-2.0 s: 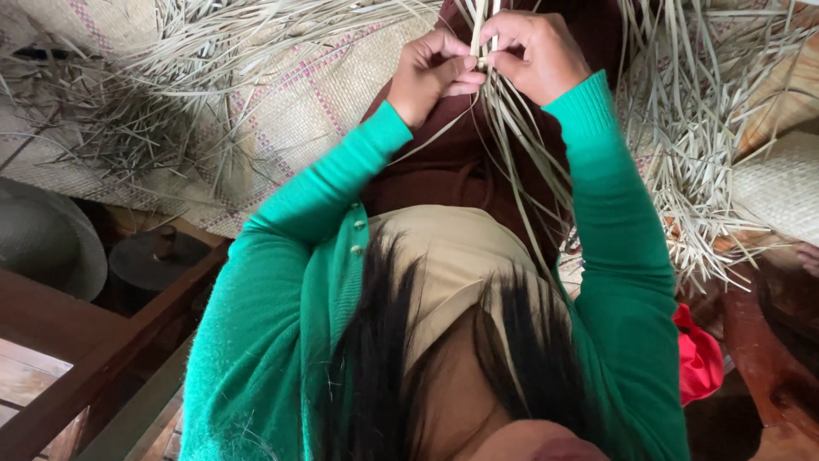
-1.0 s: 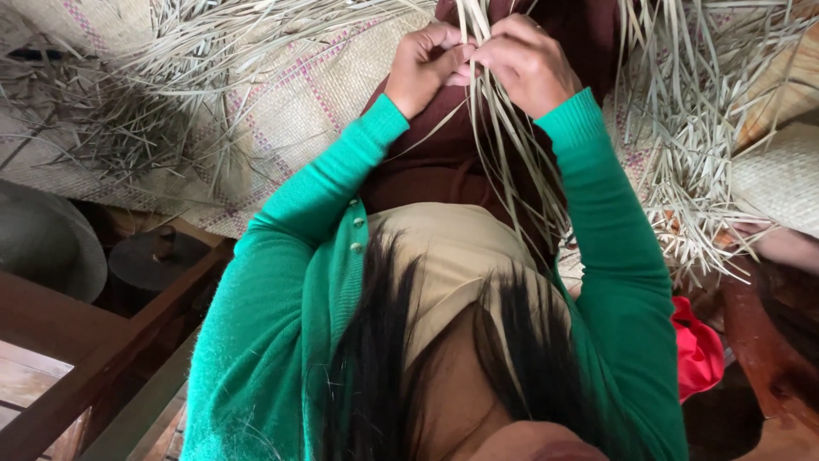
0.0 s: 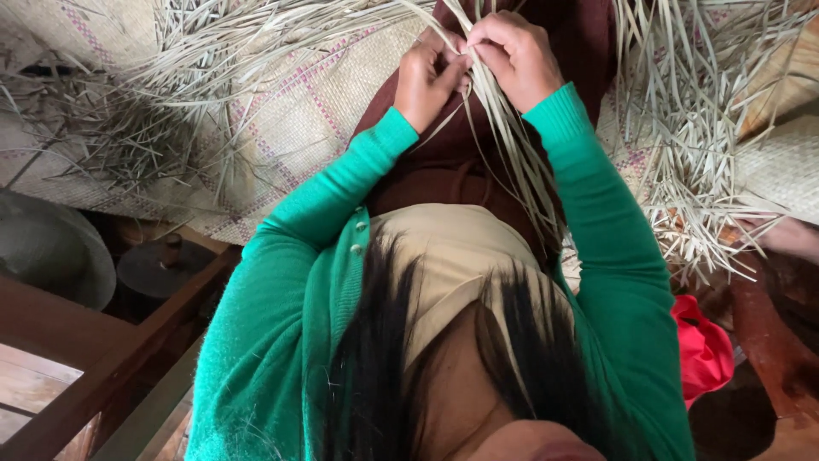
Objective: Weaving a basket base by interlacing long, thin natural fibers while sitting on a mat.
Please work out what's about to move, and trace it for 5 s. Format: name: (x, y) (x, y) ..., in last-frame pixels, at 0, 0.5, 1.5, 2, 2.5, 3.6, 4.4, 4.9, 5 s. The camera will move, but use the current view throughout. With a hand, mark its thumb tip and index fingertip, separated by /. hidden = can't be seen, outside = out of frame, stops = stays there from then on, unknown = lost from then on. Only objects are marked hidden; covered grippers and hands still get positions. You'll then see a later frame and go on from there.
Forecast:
partly woven fiber basket base: (470, 54) (470, 58) (459, 49) (461, 52) (468, 51) (468, 64) (486, 60) (477, 64) (473, 66)
left hand: (466, 61)/(462, 50) (463, 64)/(458, 66) (452, 50)/(454, 54) (459, 53)/(459, 53) (480, 68)/(457, 77) (469, 66)/(469, 58) (498, 60)/(478, 76) (484, 53)/(469, 59) (479, 51)/(469, 59)
right hand: (481, 50)/(473, 45) (479, 38)/(478, 41) (477, 59)/(472, 55) (480, 62)/(474, 59) (488, 48)/(476, 52) (491, 78)/(486, 82) (492, 76)/(495, 56) (481, 77)/(494, 50) (452, 100)/(496, 30)

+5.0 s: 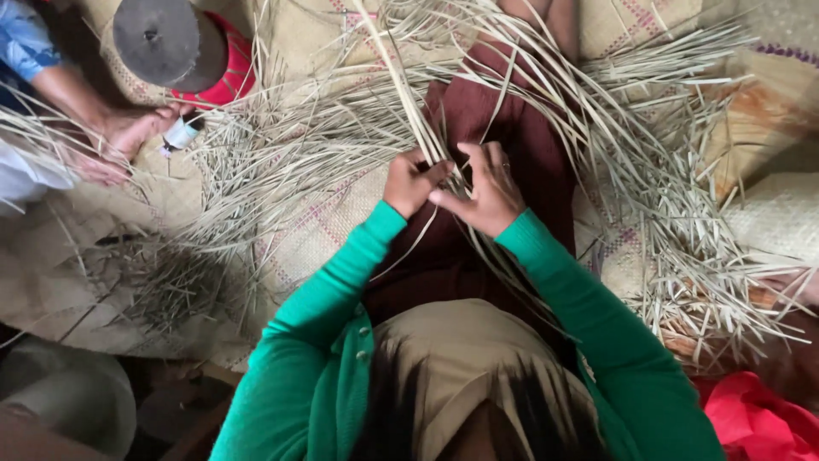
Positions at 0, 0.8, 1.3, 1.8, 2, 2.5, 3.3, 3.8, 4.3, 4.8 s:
partly woven fiber basket base: (448, 174) (450, 176) (447, 178) (447, 178) (452, 182) (465, 170) (467, 166) (461, 164) stops
left hand: (451, 163)/(444, 170) (453, 172)/(450, 169) (441, 166)/(438, 170) (430, 167)/(416, 169) (437, 177)/(439, 169) (445, 182)/(451, 160) (447, 170)/(442, 134) (448, 172)/(449, 162) (452, 172)/(454, 171) (450, 177)/(451, 176)
right hand: (435, 200)/(460, 147) (609, 290)/(578, 205) (451, 218)/(461, 149) (452, 206)/(467, 154) (447, 222)/(477, 148) (478, 216)/(492, 162) (464, 209)/(477, 155) (465, 187)/(471, 180) (464, 178)/(467, 173) (465, 179)/(470, 176)

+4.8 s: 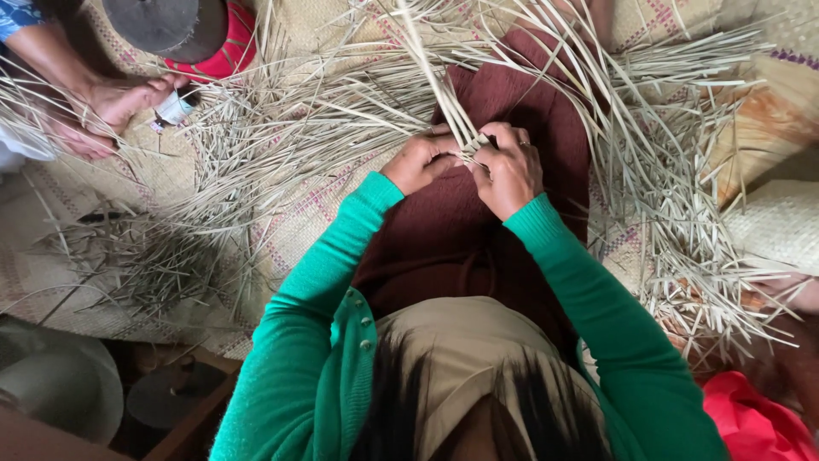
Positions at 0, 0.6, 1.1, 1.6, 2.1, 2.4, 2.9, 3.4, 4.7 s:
partly woven fiber basket base: (470, 151) (472, 151) (472, 155) (476, 151) (479, 157) (488, 160) (505, 160) (543, 160) (520, 161)
left hand: (459, 164)/(459, 162) (459, 162)/(464, 158) (453, 166)/(446, 158) (465, 163)/(448, 161) (471, 166)/(465, 160) (476, 169)/(470, 161) (490, 166)/(480, 162) (538, 142)/(538, 135) (540, 157)/(529, 158)
right hand: (473, 168)/(477, 164) (473, 169)/(484, 164) (479, 192)/(493, 149) (481, 179)/(489, 140) (497, 169)/(485, 163) (501, 173)/(489, 171) (503, 177)/(496, 177) (526, 175)/(522, 174) (503, 175)/(505, 173)

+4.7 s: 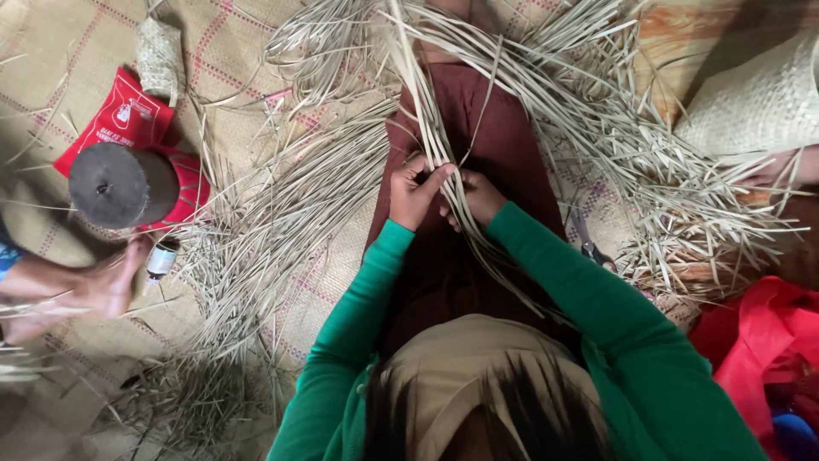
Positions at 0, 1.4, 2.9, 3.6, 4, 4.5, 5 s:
partly woven fiber basket base: (448, 177) (466, 171) (455, 159) (472, 173) (465, 203) stops
long pale fiber strip: hidden hidden hidden (596, 73) (605, 119) (461, 209) (709, 7)
left hand: (454, 170)/(447, 174) (479, 183)/(467, 177) (480, 173)/(473, 165) (456, 181)/(421, 195) (535, 188)/(585, 158) (453, 220)/(463, 231) (509, 257)/(540, 259)
right hand: (446, 193)/(447, 190) (478, 186)/(480, 174) (478, 78)/(485, 68) (600, 71)/(605, 50) (570, 155)/(556, 153) (495, 223)/(495, 231) (703, 7)/outside

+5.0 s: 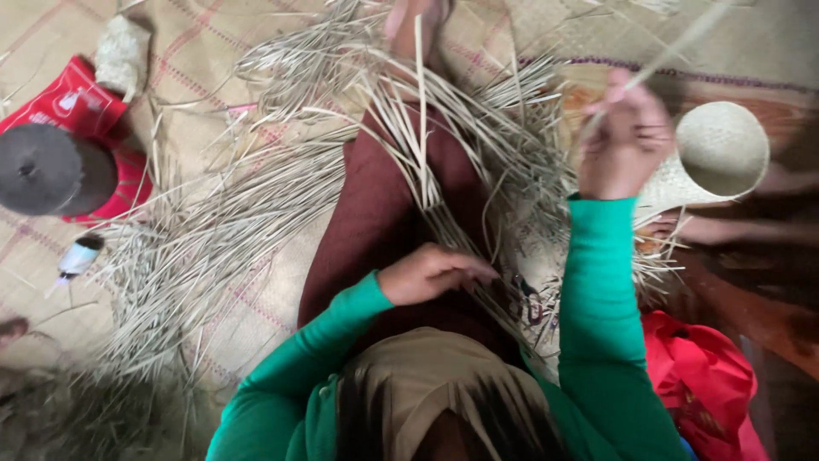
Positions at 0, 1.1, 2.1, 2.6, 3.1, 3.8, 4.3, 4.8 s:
partly woven fiber basket base: (434, 211) (434, 211) (434, 211) (446, 198) (410, 208) (405, 195) (379, 183) (385, 185)
long pale fiber strip: (621, 93) (474, 178) (485, 162) (414, 201) (400, 211) (398, 199) hidden hidden
left hand: (464, 271)/(490, 274) (448, 155)/(477, 159) (431, 264)/(445, 246) (447, 198)/(446, 187) (406, 212)/(389, 200) (404, 200)/(399, 198) (378, 186)/(374, 182) (380, 191)/(378, 188)
right hand: (617, 93)/(625, 78) (484, 232)/(478, 227) (475, 187)/(468, 188) (455, 197)/(454, 203) (422, 205)/(424, 201) (425, 196)/(426, 196) (398, 181)/(399, 178) (397, 181)/(395, 177)

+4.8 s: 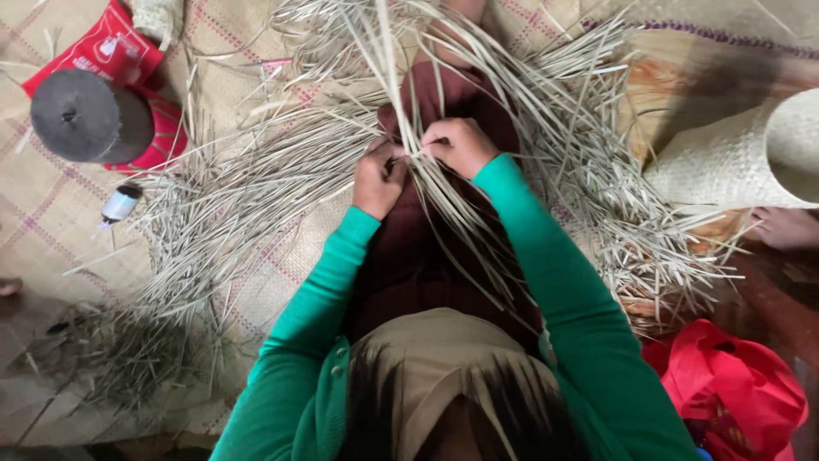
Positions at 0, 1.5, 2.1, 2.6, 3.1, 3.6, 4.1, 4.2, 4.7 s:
long pale fiber strip: hidden hidden hidden (642, 118) (678, 169) (518, 163) (484, 182) (482, 185) (464, 193)
left hand: (410, 161)/(407, 158) (416, 156)/(407, 150) (400, 139)/(372, 105) (407, 150)/(388, 130) (619, 196)/(598, 140) (482, 81)/(514, 96) (419, 58)/(469, 79) (408, 58)/(457, 79) (363, 69)/(407, 95)
right hand: (428, 151)/(426, 147) (584, 150)/(604, 144) (567, 161)/(554, 146) (616, 126)/(607, 138) (640, 161)/(634, 152) (546, 198)/(542, 196) (549, 264)/(535, 261) (557, 263)/(546, 260) (552, 262)/(548, 251)

